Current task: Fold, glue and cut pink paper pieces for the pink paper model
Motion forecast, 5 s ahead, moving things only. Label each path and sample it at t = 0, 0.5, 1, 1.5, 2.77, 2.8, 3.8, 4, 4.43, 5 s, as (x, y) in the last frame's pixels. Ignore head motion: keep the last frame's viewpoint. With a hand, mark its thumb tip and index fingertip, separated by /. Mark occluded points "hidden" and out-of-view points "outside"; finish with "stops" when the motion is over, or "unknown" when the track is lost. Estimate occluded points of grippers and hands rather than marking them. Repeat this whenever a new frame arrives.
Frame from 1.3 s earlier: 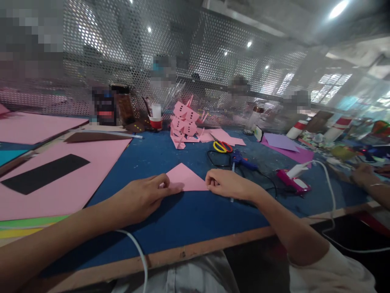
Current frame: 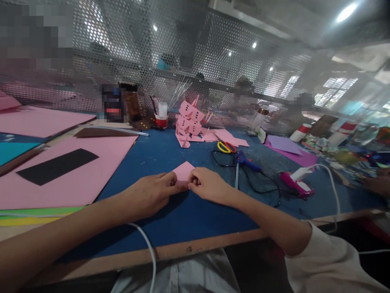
left hand: (167, 191)/(188, 188) (167, 192)/(187, 190) (167, 191)/(190, 187) (168, 190)/(190, 187) (179, 185)/(180, 187) (180, 185)/(180, 187) (175, 187)/(177, 187) (173, 187)/(173, 188) (163, 187)/(162, 188) (148, 187)/(147, 189)
right hand: (192, 186)/(191, 186) (199, 187)/(198, 186) (216, 187)/(215, 188) (228, 184)/(227, 187) (196, 188)/(195, 187) stops

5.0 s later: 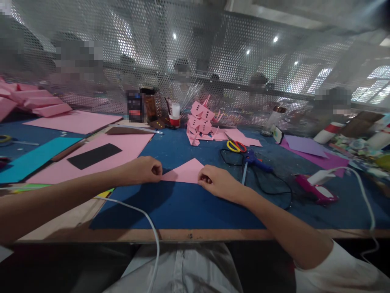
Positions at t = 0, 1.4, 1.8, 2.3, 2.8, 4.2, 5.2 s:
left hand: (158, 178)/(158, 179) (171, 175)/(172, 179) (173, 174)/(172, 177) (172, 175)/(175, 177) (171, 180)/(180, 181) (175, 177)/(188, 176) (178, 181)/(192, 179)
right hand: (203, 182)/(200, 183) (204, 181)/(204, 184) (206, 181)/(208, 182) (210, 180)/(210, 180) (212, 179)/(210, 180) (203, 176)/(203, 179) (197, 175)/(196, 176)

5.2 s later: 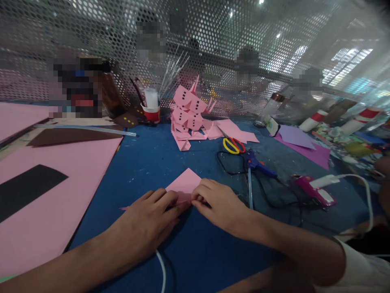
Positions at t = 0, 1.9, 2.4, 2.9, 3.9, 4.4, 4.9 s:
right hand: (196, 200)/(196, 202) (233, 196)/(229, 199) (240, 194)/(238, 198) (214, 196)/(211, 198) (203, 198)/(203, 200) stops

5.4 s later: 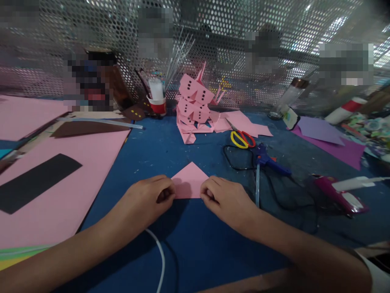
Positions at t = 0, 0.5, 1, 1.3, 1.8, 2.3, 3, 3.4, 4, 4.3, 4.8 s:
pink folded paper triangle: (190, 181) (189, 183) (186, 183) (186, 184) (187, 178) (189, 181) (192, 183) (189, 184) (171, 181) (184, 176) (193, 179)
left hand: (170, 194)/(172, 197) (158, 194)/(160, 197) (141, 194)/(143, 197) (147, 192)/(147, 195) (172, 196)/(177, 199) (170, 195)/(174, 198) (165, 196)/(167, 197) (157, 193)/(157, 193) (190, 201)/(191, 200) (192, 194)/(192, 199) (200, 207)/(201, 204)
right hand: (207, 193)/(205, 196) (207, 194)/(206, 197) (207, 194)/(205, 197) (208, 194)/(205, 197) (195, 191)/(194, 193) (206, 193)/(204, 195) (229, 194)/(227, 195) (215, 194)/(216, 194) (201, 206)/(204, 205) (203, 200)/(208, 179) (201, 207)/(196, 190)

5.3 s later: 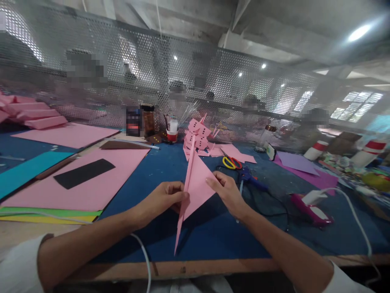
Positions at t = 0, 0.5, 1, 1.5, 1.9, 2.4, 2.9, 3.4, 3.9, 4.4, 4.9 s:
pink folded paper triangle: (196, 186) (203, 202) (206, 196) (196, 194) (192, 198) (195, 197) (190, 201) stops
blue hot glue gun: (250, 177) (250, 177) (250, 177) (250, 177) (246, 175) (236, 167) (209, 194) (205, 198) stops
left hand: (193, 196)/(186, 200) (192, 202)/(189, 206) (191, 200)/(188, 197) (182, 195)/(177, 193) (178, 200)/(174, 196) (174, 200)/(173, 202) (173, 202)/(172, 202) (178, 202)/(172, 202) (174, 203)/(172, 202) stops
right hand: (207, 178)/(207, 183) (209, 175)/(210, 180) (214, 170)/(217, 179) (249, 169)/(246, 165) (255, 183)/(252, 176) (230, 174)/(229, 172) (208, 203)/(216, 202) (205, 207)/(210, 206) (203, 208)/(210, 205) (203, 206)/(212, 205) (205, 205)/(213, 205)

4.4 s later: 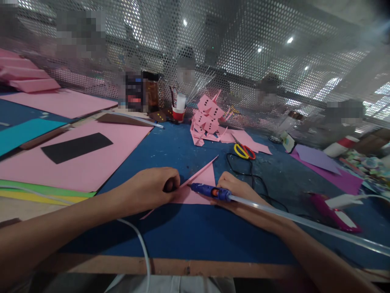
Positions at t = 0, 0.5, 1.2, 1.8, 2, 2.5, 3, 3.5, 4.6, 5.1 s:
blue hot glue gun: (213, 191) (213, 190) (219, 185) (222, 182) (223, 181) (224, 181) (238, 168) (270, 167) (276, 177) (276, 177)
left hand: (178, 192)/(175, 190) (177, 192)/(175, 190) (175, 191)/(175, 189) (173, 192)/(175, 189) (172, 191)/(175, 189) (173, 191)/(176, 189) (173, 191)/(176, 188) (175, 190)/(178, 189) (178, 188)/(184, 192) (176, 187)/(188, 188)
right hand: (213, 200)/(221, 199) (214, 198)/(223, 198) (217, 193)/(226, 194) (220, 189)/(230, 191) (221, 187)/(232, 189) (222, 188)/(232, 189) (230, 179)/(230, 179) (267, 174)/(274, 168) (216, 179)/(209, 179) (211, 177)/(208, 177)

